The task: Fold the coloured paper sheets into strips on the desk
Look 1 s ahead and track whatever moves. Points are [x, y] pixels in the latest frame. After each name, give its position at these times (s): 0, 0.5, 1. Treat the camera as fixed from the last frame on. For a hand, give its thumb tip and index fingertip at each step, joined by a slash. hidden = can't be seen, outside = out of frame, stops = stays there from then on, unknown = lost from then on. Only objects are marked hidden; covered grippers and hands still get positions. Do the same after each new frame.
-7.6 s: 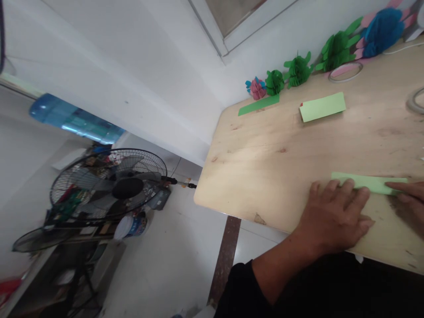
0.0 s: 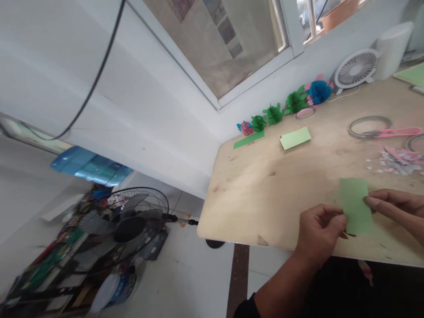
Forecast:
light green paper sheet: [356, 206] [352, 212] [347, 218]
left hand: [356, 215]/[347, 219] [354, 211]/[351, 219] [348, 203]/[339, 213]

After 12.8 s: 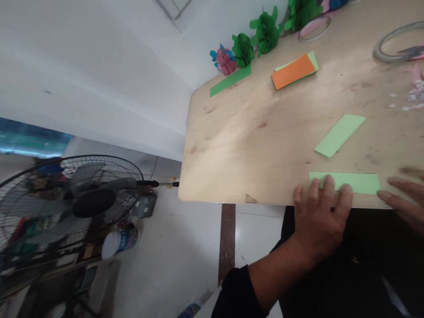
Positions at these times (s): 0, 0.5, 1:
left hand: [340, 209]/[346, 188] [340, 209]/[345, 188] [305, 206]/[308, 185]

